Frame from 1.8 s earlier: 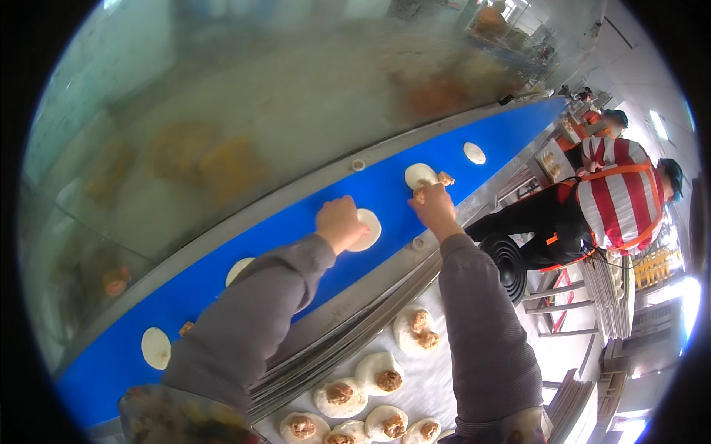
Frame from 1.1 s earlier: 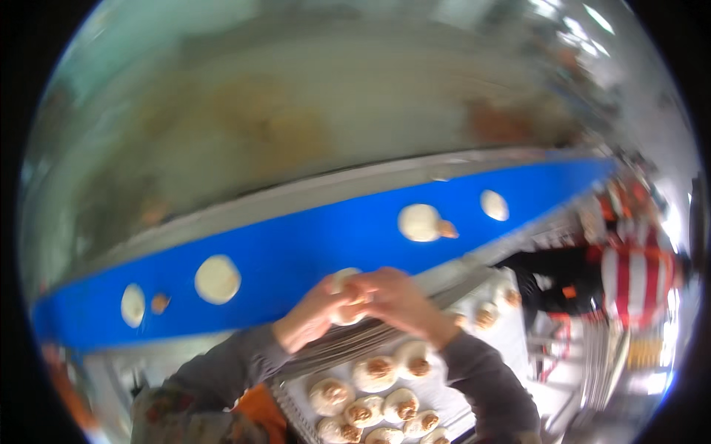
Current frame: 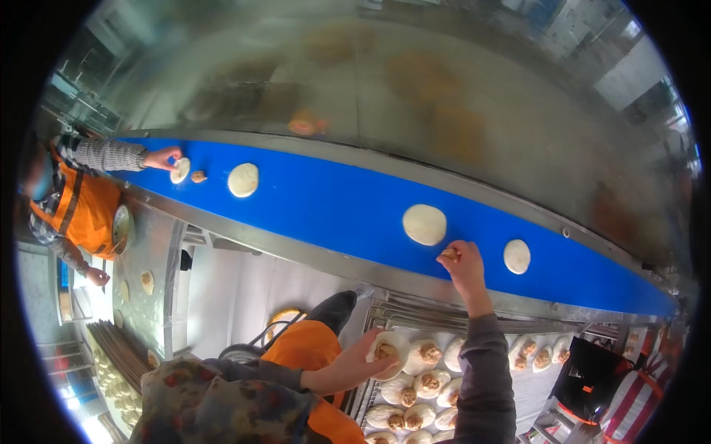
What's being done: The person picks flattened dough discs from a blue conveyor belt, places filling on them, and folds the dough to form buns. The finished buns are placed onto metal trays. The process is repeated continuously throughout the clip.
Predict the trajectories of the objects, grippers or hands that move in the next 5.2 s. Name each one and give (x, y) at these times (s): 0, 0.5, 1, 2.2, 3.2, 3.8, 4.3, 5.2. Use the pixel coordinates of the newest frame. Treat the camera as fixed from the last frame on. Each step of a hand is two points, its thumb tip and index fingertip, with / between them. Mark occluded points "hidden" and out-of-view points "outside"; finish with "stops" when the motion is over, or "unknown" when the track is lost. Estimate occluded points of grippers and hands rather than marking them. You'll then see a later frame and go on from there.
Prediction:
flat dough disc: (387, 355) (401, 356) (475, 404) (503, 344) (498, 391) stops
lump of brown filling: (386, 353) (405, 355) (478, 403) (506, 347) (499, 396) stops
lump of brown filling: (450, 254) (501, 358) (502, 419) outside outside (339, 442) (333, 427) hidden
dough wrapper for a bun: hidden hidden hidden outside outside outside (331, 432) (348, 407)
left hand: (396, 362)/(390, 337) (415, 360)/(418, 341) (477, 423)/(488, 400) (506, 355)/(510, 350) outside outside outside/(337, 439) (345, 413)/(363, 411)
right hand: (441, 258)/(450, 249) (513, 367)/(511, 364) (508, 434)/(506, 427) outside outside outside (329, 436)/(331, 433) (347, 414)/(351, 412)

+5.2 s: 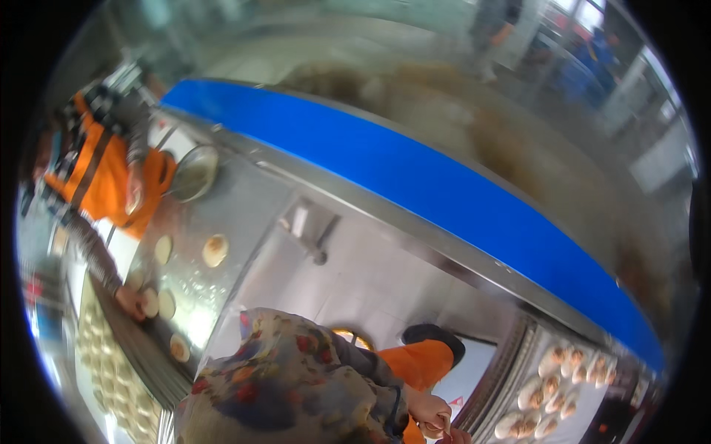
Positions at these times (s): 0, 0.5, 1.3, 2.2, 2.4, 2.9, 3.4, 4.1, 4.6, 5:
dough wrapper for a bun: (442, 427) (454, 385) hidden (433, 415) outside outside outside outside outside (484, 439)
left hand: (434, 435)/(449, 433) (455, 395)/(465, 389) (446, 365)/(453, 358) (429, 416)/(439, 416) (437, 441)/outside outside outside outside (489, 411)/(472, 423) (501, 422)/(478, 441)
right hand: (449, 433)/(452, 430) (462, 390)/(465, 382) (444, 365)/(445, 356) (427, 425)/(443, 422) outside outside outside outside (477, 428)/(480, 424) outside

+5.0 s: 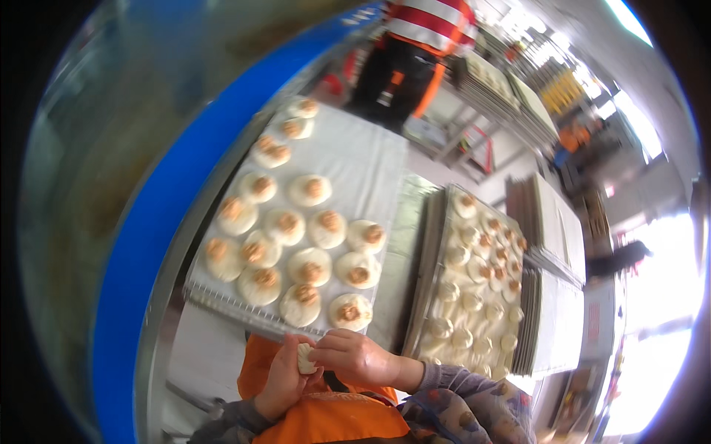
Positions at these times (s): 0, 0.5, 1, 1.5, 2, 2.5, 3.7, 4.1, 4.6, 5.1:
dough wrapper for a bun: (307, 357) (402, 324) (476, 223) (467, 223) (475, 208) (463, 196) hidden hidden hidden hidden
dough disc with filling: (464, 204) (464, 204) (464, 204) (454, 216) (454, 204) (458, 197) (408, 280) (395, 292) hidden hidden
flat dough disc: hidden hidden hidden (366, 41) (366, 41) (366, 41) (366, 41) (366, 41) (366, 41) (146, 304)
lump of brown filling: hidden hidden hidden (354, 45) (354, 45) (354, 45) (354, 45) (354, 45) (150, 266) (125, 290)
lump of brown filling: hidden hidden hidden (489, 66) (489, 66) (489, 66) (489, 66) (489, 66) (489, 66) (140, 228)
left hand: (289, 335)/(318, 348) (388, 294)/(404, 310) (460, 209)/(455, 201) (459, 217)/(451, 199) (450, 211)/(452, 193) (451, 195)/(446, 195) (409, 288)/(396, 259) (208, 218)/(200, 206) (153, 264)/(144, 255) (146, 305)/(131, 293)
right hand: (330, 367)/(316, 356) (402, 341)/(413, 306) (470, 231)/(476, 216) (463, 228)/(468, 215) (471, 208)/(472, 202) (461, 204)/(463, 194) (412, 276)/(405, 272) (400, 281)/(403, 277) (193, 223)/(182, 210) (165, 244)/(159, 238)

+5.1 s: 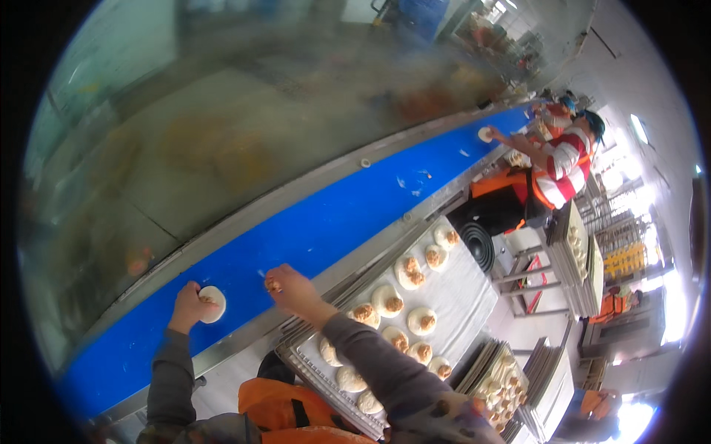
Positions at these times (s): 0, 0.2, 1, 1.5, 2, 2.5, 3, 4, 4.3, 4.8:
flat dough disc: (210, 304) (189, 317) (450, 332) stops
lump of brown filling: (207, 300) (259, 313) (447, 328) stops
lump of brown filling: (272, 285) (355, 278) (473, 343) (466, 337) (458, 331) stops
filled dough wrapper: (485, 409) (485, 409) (485, 409) (485, 409) (485, 409) (485, 409) (480, 408) (451, 442) outside outside
left hand: (211, 307)/(198, 287) (194, 321)/(183, 306) (457, 336)/(456, 319) (470, 349)/(484, 334) (486, 385)/(498, 376) (489, 384)/(501, 373) (470, 400)/(475, 394) outside/(448, 434) outside/(434, 441) outside
right hand: (274, 289)/(270, 280) (351, 290)/(353, 276) (465, 344)/(472, 338) (479, 363)/(491, 354) (497, 395)/(503, 388) (484, 408)/(489, 402) (478, 414)/(484, 409) (445, 442)/(440, 438) outside outside

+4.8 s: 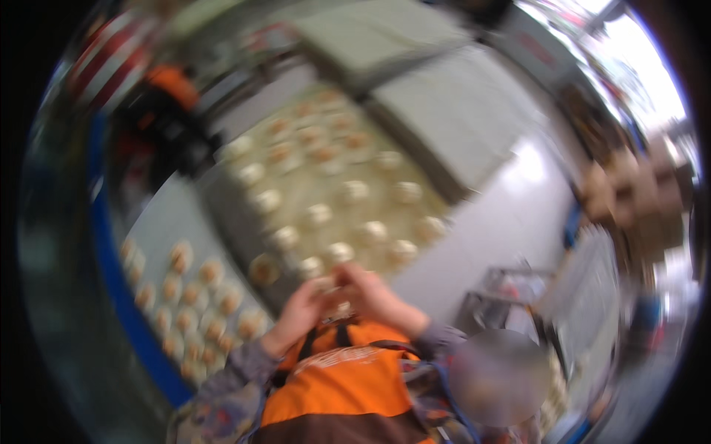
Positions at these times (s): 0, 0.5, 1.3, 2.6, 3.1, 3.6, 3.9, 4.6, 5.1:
filled dough wrapper: (334, 293) (305, 298) (299, 309) (291, 309) (280, 318) (281, 326) (286, 314) (312, 172) hidden
flat dough disc: hidden hidden hidden hidden (77, 313) (77, 313) (77, 313) (77, 313) (140, 353)
lump of brown filling: hidden hidden hidden hidden (72, 304) (72, 304) (72, 304) (72, 304) (130, 360)
left hand: (324, 292)/(331, 282) (313, 293)/(315, 279) (306, 306)/(309, 296) (269, 295)/(295, 293) (261, 305)/(285, 299) (259, 301)/(293, 324) (264, 300)/(293, 304) (239, 299)/(236, 283) (141, 317)/(130, 316)
right hand: (338, 293)/(331, 282) (321, 290)/(315, 283) (306, 306)/(295, 306) (295, 304)/(284, 301) (287, 311)/(277, 310) (287, 321)/(279, 320) (294, 316)/(286, 311) (320, 185)/(308, 162) (173, 268)/(154, 266)

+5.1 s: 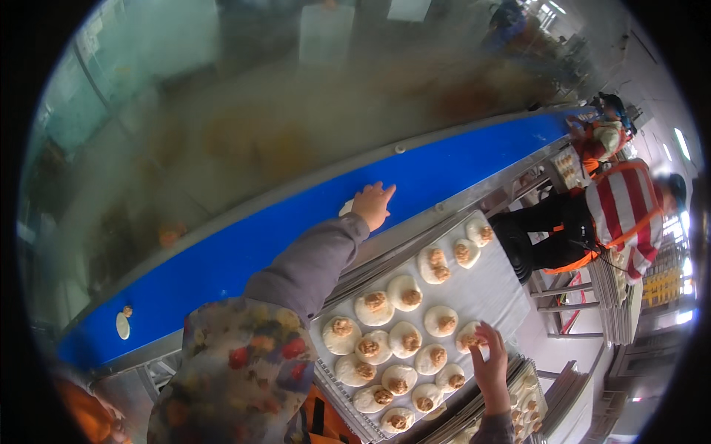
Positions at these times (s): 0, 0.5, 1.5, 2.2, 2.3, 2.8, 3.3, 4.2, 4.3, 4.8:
flat dough disc: (349, 209) (301, 239) (461, 296) stops
lump of brown filling: (398, 283) (298, 231) (465, 295) stops
filled dough wrapper: (502, 443) (502, 443) (502, 443) outside outside outside outside outside outside outside
left hand: (386, 208)/(388, 187) (298, 241)/(295, 222) (488, 374)/(498, 368) outside/(486, 442) outside outside outside outside outside outside
right hand: (474, 350)/(484, 326) (473, 356)/(484, 339) outside outside outside outside outside outside outside outside

